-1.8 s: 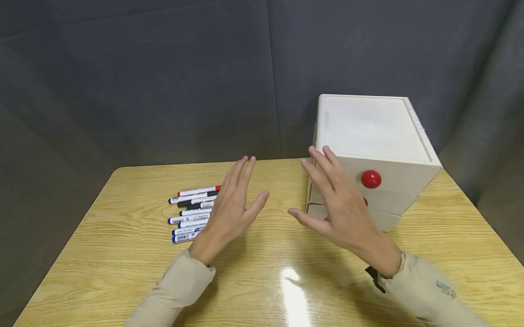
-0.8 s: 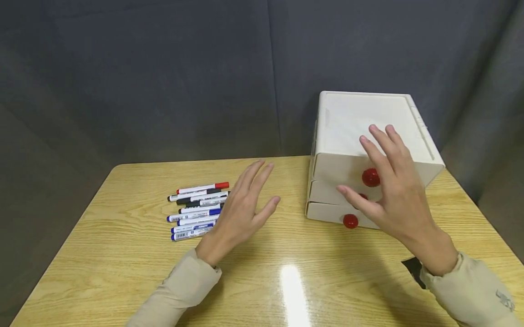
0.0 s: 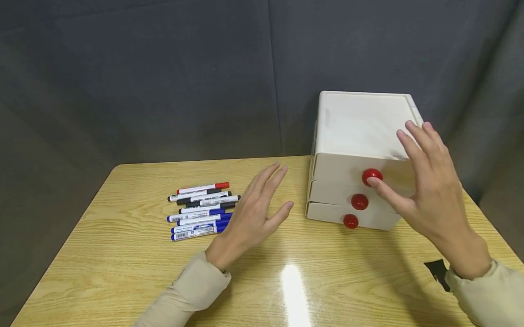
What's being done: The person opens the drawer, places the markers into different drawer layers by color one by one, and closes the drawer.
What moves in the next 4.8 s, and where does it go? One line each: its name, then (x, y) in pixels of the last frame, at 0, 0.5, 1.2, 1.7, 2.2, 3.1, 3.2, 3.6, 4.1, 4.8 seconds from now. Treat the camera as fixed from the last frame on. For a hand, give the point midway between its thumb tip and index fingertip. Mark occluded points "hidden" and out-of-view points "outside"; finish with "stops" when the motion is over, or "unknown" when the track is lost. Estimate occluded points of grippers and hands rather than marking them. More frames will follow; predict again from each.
left hand: (289, 184) (296, 184) (306, 185) (316, 187) (330, 189) (347, 190) (350, 191) (361, 187) (367, 183) (370, 182)
right hand: (381, 156) (396, 155) (408, 160) (406, 164) (405, 166) (403, 168) (403, 169) (408, 170) stops

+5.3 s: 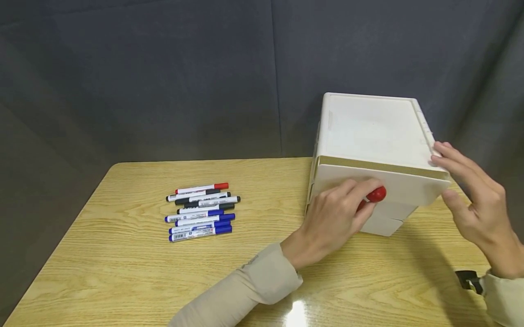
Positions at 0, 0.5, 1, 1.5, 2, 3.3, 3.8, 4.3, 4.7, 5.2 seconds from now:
white top drawer with red knob: (380, 187) (380, 193) (381, 200) (383, 207) (383, 214) (385, 233) (386, 241) stops
left hand: (372, 192) (373, 200) (374, 207) (375, 215) (374, 221) (376, 238) (376, 248) (371, 249) (351, 245) (314, 237)
right hand: (427, 170) (436, 171) (435, 175) (435, 180) (437, 185) (437, 176) stops

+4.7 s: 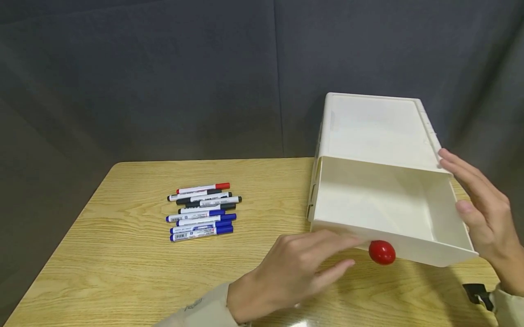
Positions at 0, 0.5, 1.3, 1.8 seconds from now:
left hand: (353, 247) (316, 238) (273, 236) (242, 227)

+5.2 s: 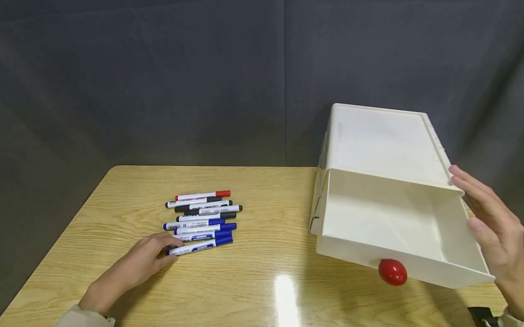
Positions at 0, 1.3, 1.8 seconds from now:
blue-capped marker: (201, 246) (216, 240) (227, 227)
left hand: (188, 246) (200, 234) (205, 223)

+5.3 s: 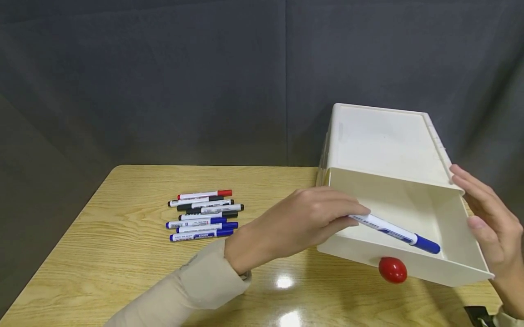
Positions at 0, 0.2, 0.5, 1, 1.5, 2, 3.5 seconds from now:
blue-capped marker: (391, 231) (389, 231) (387, 236) (380, 237) hidden hidden hidden
left hand: (357, 217) (359, 219) (359, 223) (359, 227) (355, 216) (340, 204) (281, 200)

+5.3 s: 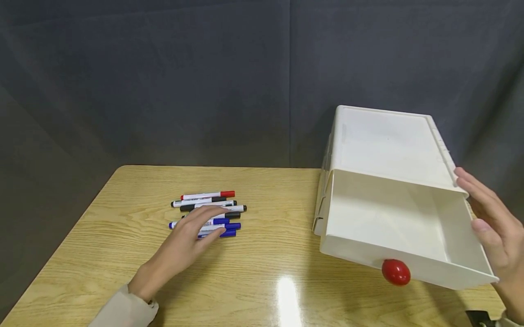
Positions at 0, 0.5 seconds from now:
left hand: (230, 216) (219, 220)

